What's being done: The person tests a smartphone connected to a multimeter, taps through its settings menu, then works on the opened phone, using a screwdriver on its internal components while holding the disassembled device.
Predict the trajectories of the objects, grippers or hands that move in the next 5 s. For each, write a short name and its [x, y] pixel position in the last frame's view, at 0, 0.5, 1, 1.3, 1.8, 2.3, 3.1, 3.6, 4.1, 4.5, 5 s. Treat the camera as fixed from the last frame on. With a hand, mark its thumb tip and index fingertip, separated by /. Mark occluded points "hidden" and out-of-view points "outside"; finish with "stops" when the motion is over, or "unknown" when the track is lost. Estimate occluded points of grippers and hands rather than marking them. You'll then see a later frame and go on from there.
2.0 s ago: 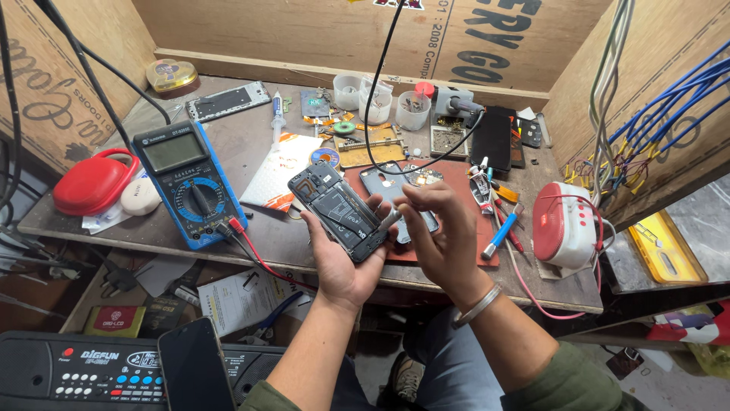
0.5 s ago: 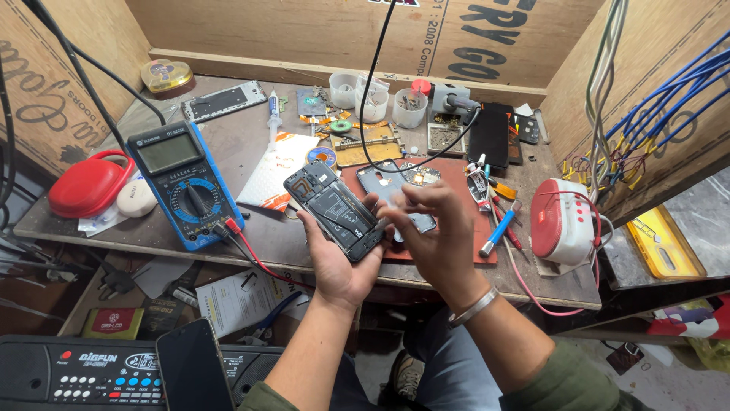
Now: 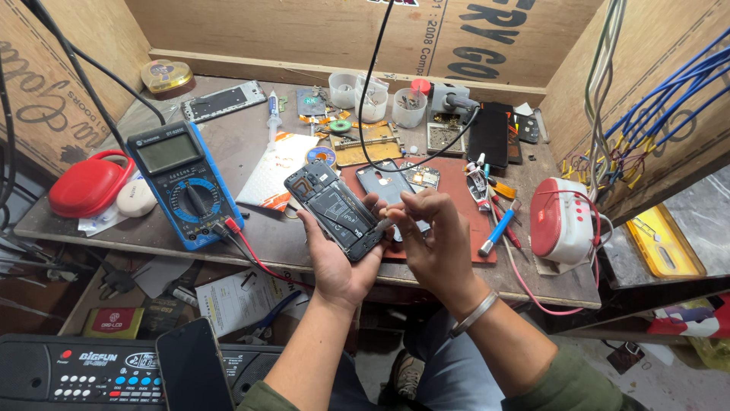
silver precision screwdriver: [389, 219] [465, 194] [453, 202] [451, 202] [456, 204] [409, 220] [386, 227] [390, 225] [393, 226] [385, 232] [380, 227]
right hand: [391, 212]/[405, 194] [445, 206]/[497, 167] [439, 214]/[482, 173] [437, 215]/[477, 174] [443, 214]/[491, 176] [396, 233]/[441, 189] [379, 240]/[418, 194] [382, 238]/[421, 191] [380, 241]/[419, 193] [373, 248]/[413, 200] [369, 242]/[410, 192]

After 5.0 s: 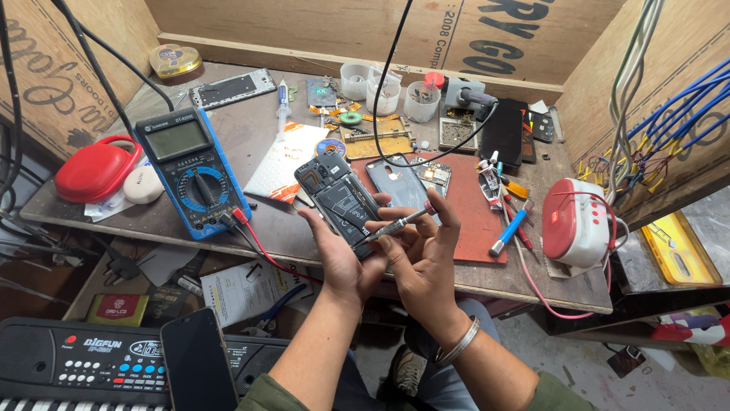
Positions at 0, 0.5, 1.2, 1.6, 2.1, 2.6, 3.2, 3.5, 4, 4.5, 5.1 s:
silver precision screwdriver: [396, 225] [396, 226] [399, 226] [399, 229] [402, 231] [394, 239] [389, 229] [386, 226] [386, 225] [387, 230] [464, 193]
left hand: [296, 212]/[363, 189] [299, 209]/[368, 191] [300, 210]/[360, 187] [300, 210]/[361, 188] [303, 210]/[364, 188] [301, 210]/[377, 197] [299, 211]/[366, 191] [300, 214]/[358, 190] [299, 212]/[359, 191] [301, 212]/[361, 193] [303, 207]/[360, 185]
right hand: [384, 240]/[429, 190] [385, 241]/[427, 191] [386, 243]/[430, 194] [386, 244]/[428, 198] [387, 247]/[429, 202] [385, 252]/[401, 215] [376, 231]/[387, 205] [375, 234]/[389, 208] [377, 230]/[386, 210] [369, 236]/[382, 201] [448, 205]/[499, 168]

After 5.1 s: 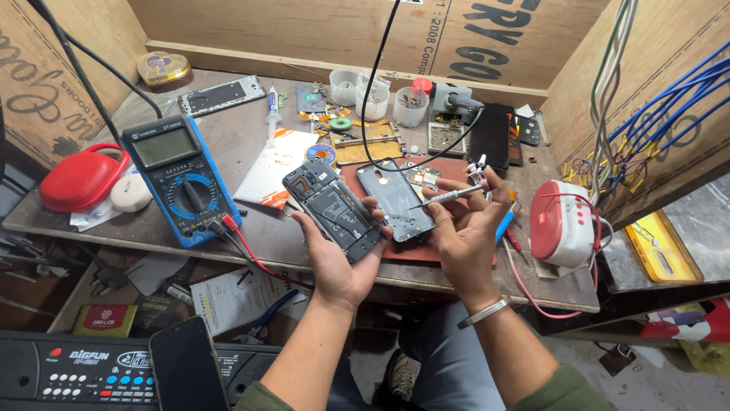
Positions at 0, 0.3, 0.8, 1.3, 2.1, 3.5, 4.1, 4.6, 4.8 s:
silver precision screwdriver: [449, 195] [434, 201] [444, 201] [398, 232] [391, 236] [384, 243] [383, 242] [370, 239] [374, 242]
left hand: [290, 212]/[347, 189] [291, 211]/[349, 189] [289, 212]/[347, 191] [287, 215]/[351, 195] [286, 215]/[361, 199] [277, 220]/[339, 188] [278, 219]/[349, 198] [278, 222]/[338, 195] [280, 221]/[342, 196]
right hand: [434, 207]/[483, 170] [421, 213]/[459, 174] [424, 212]/[476, 174] [384, 248]/[430, 195] [377, 253]/[419, 202] [371, 260]/[415, 214] [367, 262]/[406, 216] [363, 252]/[372, 225] [364, 251]/[375, 227]

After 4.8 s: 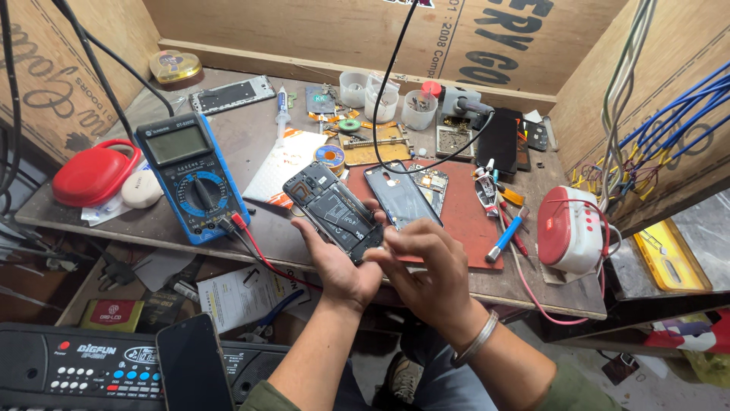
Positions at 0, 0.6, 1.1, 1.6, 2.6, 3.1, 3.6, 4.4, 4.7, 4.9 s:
silver precision screwdriver: [384, 243] [373, 243] [374, 244] [364, 254] [385, 256] [384, 247] [452, 207] [461, 210] [424, 223] [417, 224]
left hand: [289, 220]/[351, 197] [288, 224]/[350, 198] [290, 223]/[354, 200] [289, 221]/[356, 201] [295, 218]/[358, 197] [296, 217]/[364, 202] [296, 216]/[350, 188] [296, 216]/[354, 194] [294, 218]/[357, 198] [295, 216]/[366, 203]
right hand: [374, 252]/[386, 229] [376, 249]/[382, 230] [357, 260]/[377, 221] [362, 268]/[378, 233] [367, 263]/[393, 232] [379, 261]/[411, 215] [435, 220]/[482, 178] [438, 223]/[500, 184] [407, 238]/[461, 192] [400, 241]/[450, 194]

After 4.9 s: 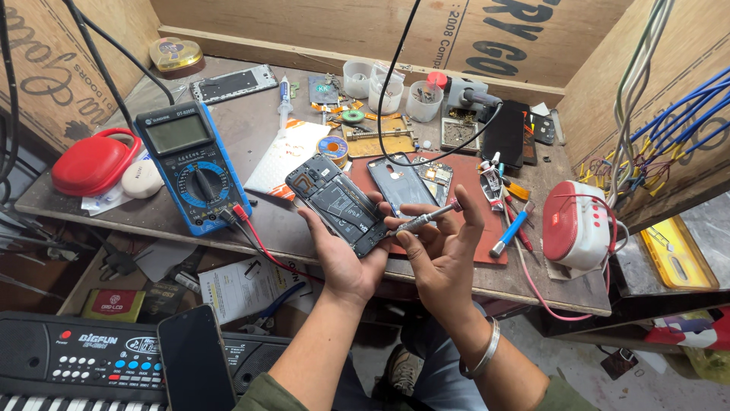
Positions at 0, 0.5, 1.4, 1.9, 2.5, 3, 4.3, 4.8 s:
silver precision screwdriver: [422, 219] [417, 221] [406, 234] [407, 231] [468, 196] [441, 196] [428, 218] [425, 218]
left hand: [295, 210]/[369, 197] [295, 210]/[367, 195] [299, 210]/[352, 184] [300, 209]/[353, 185] [301, 205]/[360, 187] [302, 205]/[356, 182] stops
right hand: [403, 236]/[456, 188] [400, 236]/[450, 190] [410, 227]/[430, 213] [410, 225]/[427, 207] [456, 206]/[509, 168] [433, 207]/[472, 168] [418, 231]/[463, 190] [414, 233]/[457, 193]

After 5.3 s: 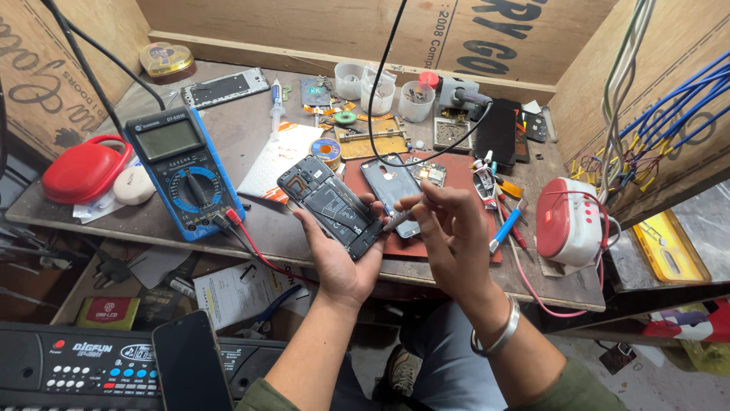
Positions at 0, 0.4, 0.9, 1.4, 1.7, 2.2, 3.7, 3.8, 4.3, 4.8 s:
silver precision screwdriver: [403, 217] [403, 218] [406, 218] [432, 205] [453, 198] [438, 200] [439, 201] [440, 201] [451, 201] [438, 205]
right hand: [413, 215]/[427, 192] [412, 212]/[427, 191] [412, 214]/[432, 194] [415, 217]/[464, 173] [442, 206]/[490, 167] [426, 212]/[467, 171] [428, 213]/[470, 172] [428, 213]/[472, 171] [438, 211]/[488, 174] [426, 216]/[479, 177]

